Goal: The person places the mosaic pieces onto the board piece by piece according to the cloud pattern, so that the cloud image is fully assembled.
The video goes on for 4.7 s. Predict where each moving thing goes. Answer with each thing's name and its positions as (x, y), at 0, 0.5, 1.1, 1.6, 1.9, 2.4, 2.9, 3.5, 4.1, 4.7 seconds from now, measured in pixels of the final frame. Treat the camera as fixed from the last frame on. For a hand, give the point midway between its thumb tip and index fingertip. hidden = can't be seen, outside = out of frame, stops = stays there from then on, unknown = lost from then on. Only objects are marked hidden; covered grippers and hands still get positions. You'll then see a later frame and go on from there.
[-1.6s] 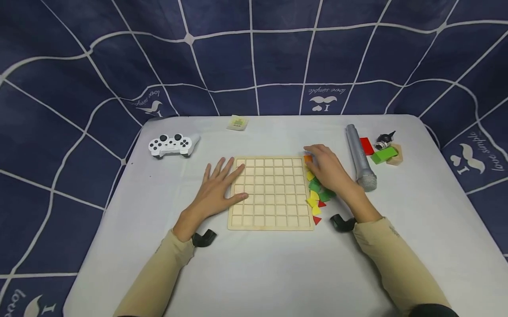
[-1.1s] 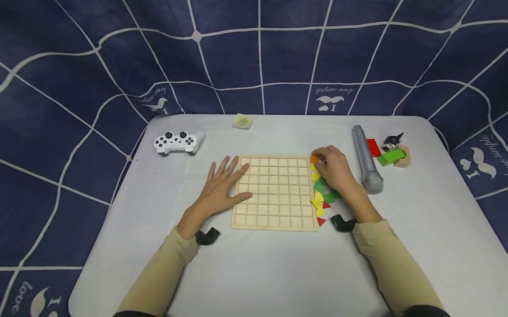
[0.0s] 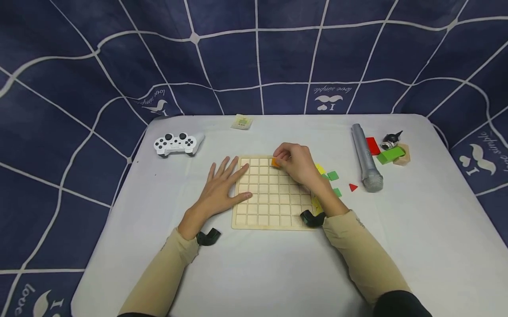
yellow quarter-circle tile: (315, 167) (315, 167) (315, 167) (314, 169) (315, 166) (310, 163) (292, 165) (283, 169) stops
right hand: (273, 159) (270, 167) (276, 166) (311, 161) (313, 167) (309, 162) (291, 163) (280, 169) (278, 171) (312, 159)

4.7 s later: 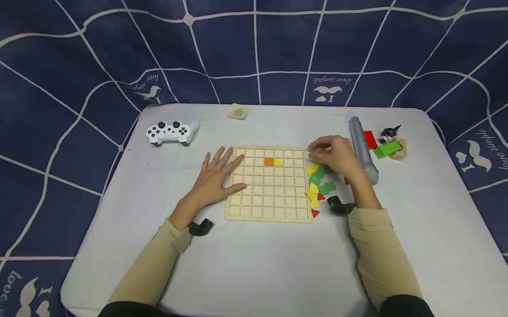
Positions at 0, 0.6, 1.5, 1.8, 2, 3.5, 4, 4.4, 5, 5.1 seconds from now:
yellow quarter-circle tile: (316, 166) (314, 159) (310, 156) (291, 155) (272, 158) (261, 162) stops
yellow quarter-circle tile: (310, 195) (310, 195) (310, 195) (310, 195) (310, 195) (310, 195) (310, 193) (309, 192) (303, 184) (300, 182)
right hand: (309, 152) (314, 159) (310, 154) (291, 153) (271, 155) (300, 172) (307, 195) (305, 196) (301, 188) (298, 181)

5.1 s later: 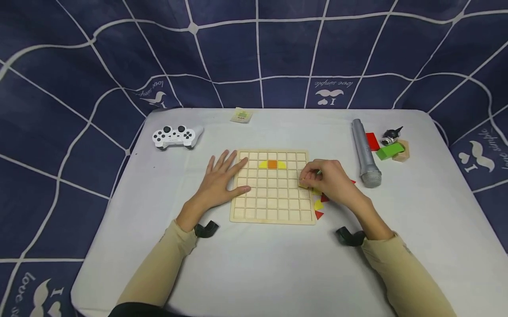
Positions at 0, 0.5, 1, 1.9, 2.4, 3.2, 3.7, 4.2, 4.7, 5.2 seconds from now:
yellow quarter-circle tile: (303, 184) (293, 173) stops
green square tile: (332, 170) (332, 170) (331, 170) (330, 170) (329, 162) (302, 160) (280, 156) stops
right hand: (301, 183) (288, 172) (296, 164) (331, 170) (329, 162) (299, 161) (277, 156) (278, 158) (314, 162) (319, 167)

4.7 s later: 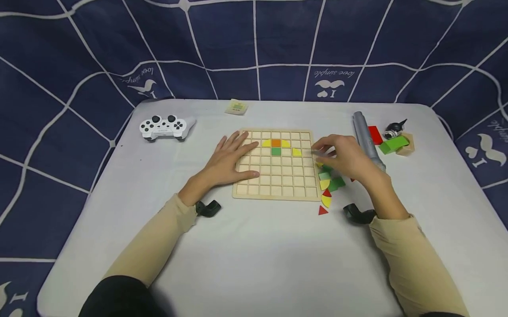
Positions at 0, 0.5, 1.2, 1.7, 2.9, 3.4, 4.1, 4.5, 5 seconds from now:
yellow quarter-circle tile: (319, 163) (320, 161) (315, 155) (260, 145) (256, 152) stops
green square tile: (327, 168) (327, 168) (327, 168) hidden hidden hidden (325, 172) (325, 170) (305, 154)
right hand: (315, 155) (319, 161) (317, 155) (260, 144) (284, 147) (321, 163) (323, 169) (323, 172) (304, 156)

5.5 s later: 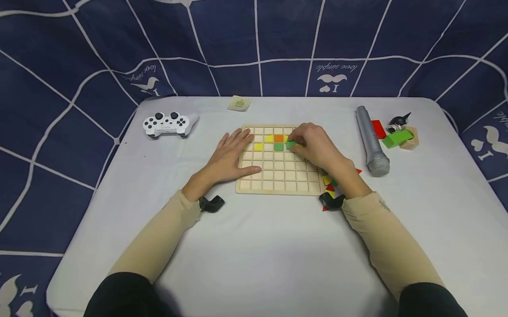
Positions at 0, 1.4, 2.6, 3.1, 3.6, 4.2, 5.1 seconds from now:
green square tile: hidden (336, 162) (269, 146) stops
yellow quarter-circle tile: (327, 180) (327, 180) hidden hidden hidden (326, 181) (324, 170)
right hand: (288, 145) (332, 161) (265, 145) (266, 150) (280, 152) (321, 171) (328, 170)

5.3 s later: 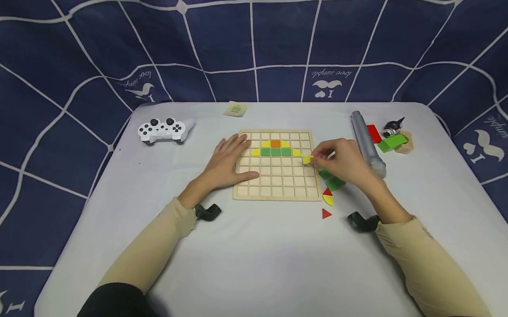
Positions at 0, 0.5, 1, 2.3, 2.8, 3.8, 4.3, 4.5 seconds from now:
yellow quarter-circle tile: (307, 159) (297, 160) stops
green square tile: (325, 174) hidden hidden (324, 174) (324, 165) (266, 159) stops
right hand: (314, 162) (301, 160) (298, 159) (321, 175) (319, 167) (260, 160) (274, 164) (296, 167)

